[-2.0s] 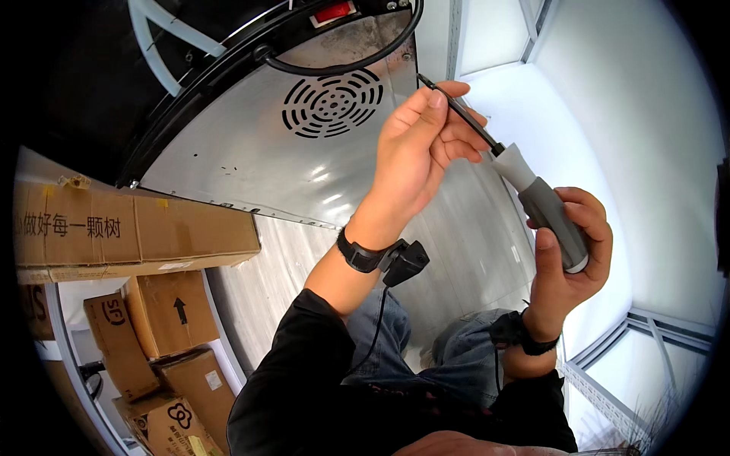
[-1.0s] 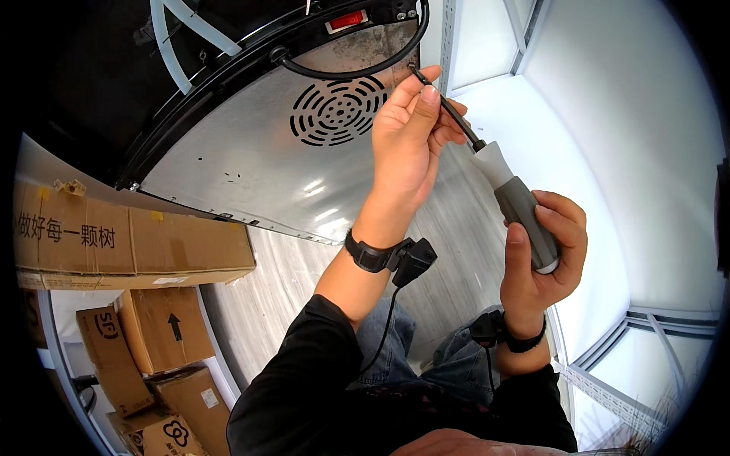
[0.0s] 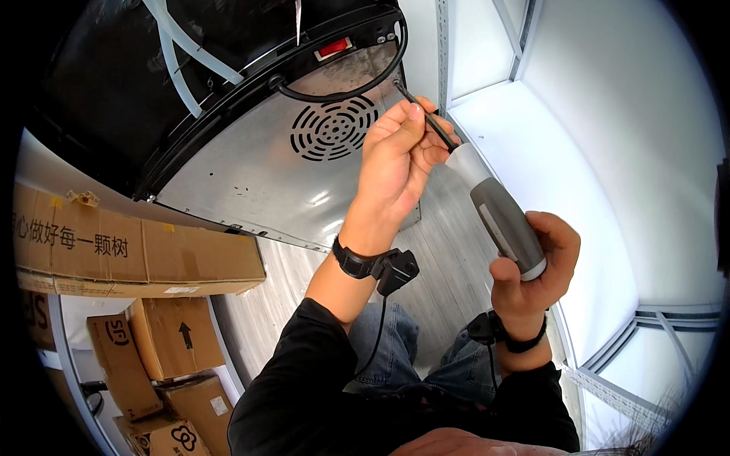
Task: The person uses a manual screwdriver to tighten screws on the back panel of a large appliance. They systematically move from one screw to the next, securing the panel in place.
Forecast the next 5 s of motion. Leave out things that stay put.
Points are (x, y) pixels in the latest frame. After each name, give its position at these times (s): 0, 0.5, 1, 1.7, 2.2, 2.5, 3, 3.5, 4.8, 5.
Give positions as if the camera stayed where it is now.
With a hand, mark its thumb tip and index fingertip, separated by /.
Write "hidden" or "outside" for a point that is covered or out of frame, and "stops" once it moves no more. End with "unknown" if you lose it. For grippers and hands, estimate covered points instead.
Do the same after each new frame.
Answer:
gray and white screwdriver: (471, 169) (463, 172) (459, 173) (439, 183) (434, 185) (436, 185) (437, 191) (438, 186) stops
small metal screw: (396, 82) (395, 81) (393, 81) (386, 81) (385, 81) (384, 83) (388, 89) (382, 84) stops
left hand: (411, 103)/(431, 108) (409, 105)/(428, 101) (403, 104)/(423, 108) (407, 108)/(422, 109) (403, 106)/(421, 108) (406, 108)/(417, 102) (402, 110)/(413, 96) (374, 87)/(411, 89) stops
right hand: (469, 261)/(531, 212) (459, 262)/(521, 217) (473, 242)/(506, 214) (448, 233)/(469, 183) (448, 235)/(448, 188) (440, 241)/(436, 193) (444, 251)/(447, 194) (452, 243)/(452, 189) (458, 239)/(456, 189) (455, 234)/(458, 186)

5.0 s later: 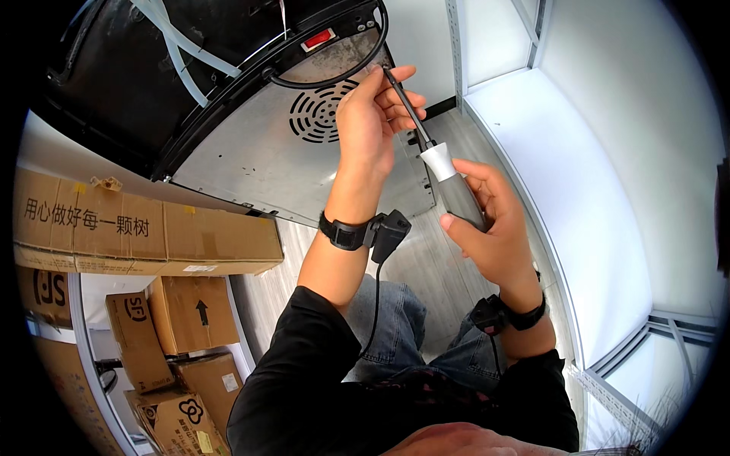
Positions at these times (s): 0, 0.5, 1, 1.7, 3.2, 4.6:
gray and white screwdriver: (438, 163) (431, 167) (434, 165) (435, 164) (556, 203) (576, 284)
small metal screw: (384, 68) (386, 67) (387, 66) (393, 62) (543, 144) (592, 228)
left hand: (372, 72)/(411, 74) (390, 78)/(412, 75) (394, 81)/(411, 82) (376, 71)/(411, 77) (517, 133)/(526, 135) (570, 217)/(572, 212)
right hand: (448, 214)/(454, 168) (452, 223)/(450, 167) (439, 223)/(444, 169) (435, 221)/(446, 173) (573, 233)/(566, 208) (575, 294)/(574, 290)

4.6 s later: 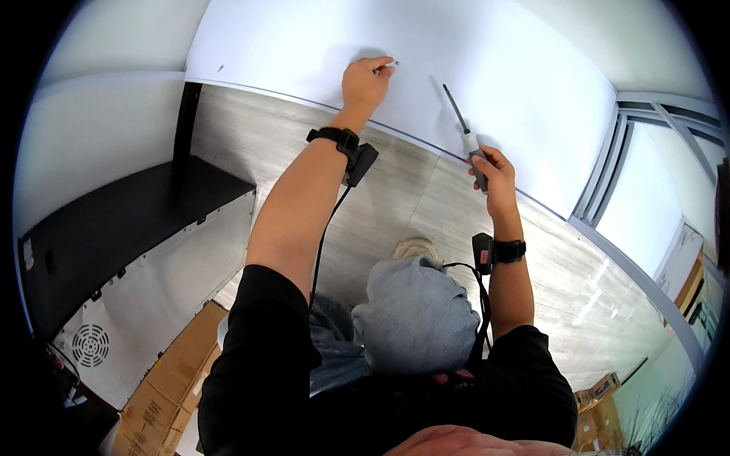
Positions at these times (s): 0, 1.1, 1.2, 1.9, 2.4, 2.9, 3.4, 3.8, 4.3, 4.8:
gray and white screwdriver: (470, 140) (148, 334) (155, 339) (148, 349) (147, 350) (145, 350) (151, 347) (154, 349) (158, 342) (164, 331)
small metal screw: hidden (86, 356) (86, 356) (86, 356) (88, 357) (88, 359) (88, 348) (89, 351) (88, 339) (89, 317)
left hand: (391, 69)/(389, 60) (106, 307)/(108, 275) (103, 306)/(104, 275) (96, 315)/(95, 288) (94, 315)/(92, 287) (101, 318)/(106, 302) (104, 315)/(107, 301) (108, 312)/(106, 297) (108, 305)/(100, 280) (105, 305)/(100, 275)
right hand: (476, 157)/(475, 148) (187, 377)/(155, 330) (192, 380)/(159, 333) (180, 389)/(155, 345) (180, 389)/(153, 347) (194, 386)/(145, 357) (189, 387)/(157, 341) (187, 398)/(164, 342) (194, 389)/(172, 336) (208, 366)/(189, 325)

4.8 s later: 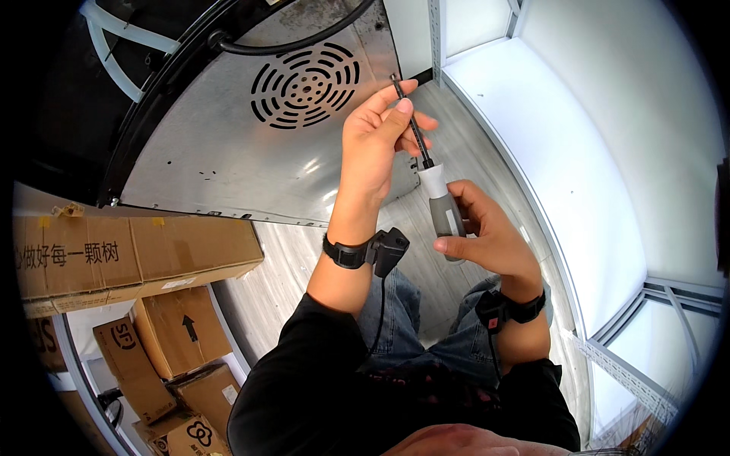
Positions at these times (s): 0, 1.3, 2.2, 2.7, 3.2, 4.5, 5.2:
gray and white screwdriver: (433, 180) (586, 202) (572, 256) (586, 220) (522, 182) (473, 195) (477, 193)
small metal screw: (392, 76) (573, 144) (563, 193) hidden hidden (591, 218) (591, 218)
left hand: (406, 100)/(417, 87) (558, 135)/(562, 137) (557, 194)/(557, 191) (542, 175)/(540, 175) (463, 133)/(482, 131) (433, 126)/(445, 116) (436, 122)/(448, 113)
right hand: (434, 242)/(438, 201) (598, 230)/(589, 212) (577, 274)/(571, 266) (595, 240)/(587, 231) (543, 220)/(527, 196) (503, 228)/(478, 210) (512, 223)/(481, 210)

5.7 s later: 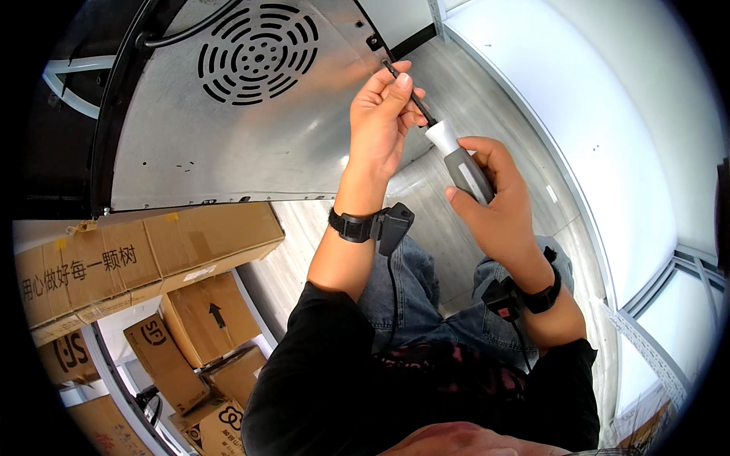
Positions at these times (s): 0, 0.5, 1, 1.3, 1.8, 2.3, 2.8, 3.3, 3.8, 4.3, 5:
gray and white screwdriver: (441, 138) (437, 143) (438, 142) (441, 142) (434, 146) (431, 149) (435, 145) (441, 142) (438, 148) (447, 147) (562, 136)
small metal screw: (384, 62) (383, 62) (382, 63) (384, 63) (382, 63) (383, 64) (382, 62) (382, 64) (384, 65) (384, 65) (488, 54)
left hand: (401, 76)/(410, 65) (400, 74)/(408, 64) (397, 75)/(407, 64) (403, 78)/(407, 70) (397, 76)/(405, 68) (379, 71)/(404, 67) (377, 68)/(402, 65) (374, 71)/(401, 62) (375, 73)/(406, 62) (377, 74)/(408, 59) (482, 54)/(499, 54)
right hand: (451, 188)/(463, 145) (455, 193)/(456, 147) (462, 186)/(452, 151) (447, 198)/(451, 155) (440, 199)/(443, 166) (441, 201)/(441, 180) (441, 200)/(450, 176) (453, 191)/(461, 167) (449, 200)/(452, 174) (453, 197)/(469, 166) (585, 183)/(572, 161)

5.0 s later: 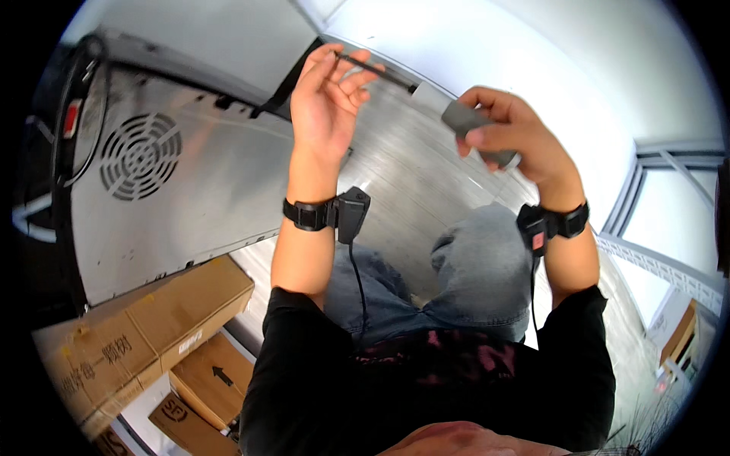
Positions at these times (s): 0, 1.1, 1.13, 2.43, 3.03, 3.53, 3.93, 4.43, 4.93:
gray and white screwdriver: (431, 99) (538, 166) (539, 166) (360, 153) (358, 158) (357, 155) (356, 158) (353, 164) (352, 165)
small metal screw: (335, 54) (498, 94) (498, 94) hidden hidden hidden hidden hidden hidden
left hand: (327, 58)/(343, 49) (496, 98)/(492, 96) (496, 98)/(492, 95) (308, 119)/(324, 108) (304, 123)/(313, 108) (302, 121)/(313, 109) (306, 120)/(314, 110) stops
right hand: (468, 136)/(455, 118) (544, 185)/(541, 178) (545, 185)/(542, 177) (388, 171)/(377, 166) (391, 171)/(375, 170) (392, 164)/(372, 170) (375, 185)/(374, 166) (369, 188)/(366, 175) (368, 197)/(368, 181)

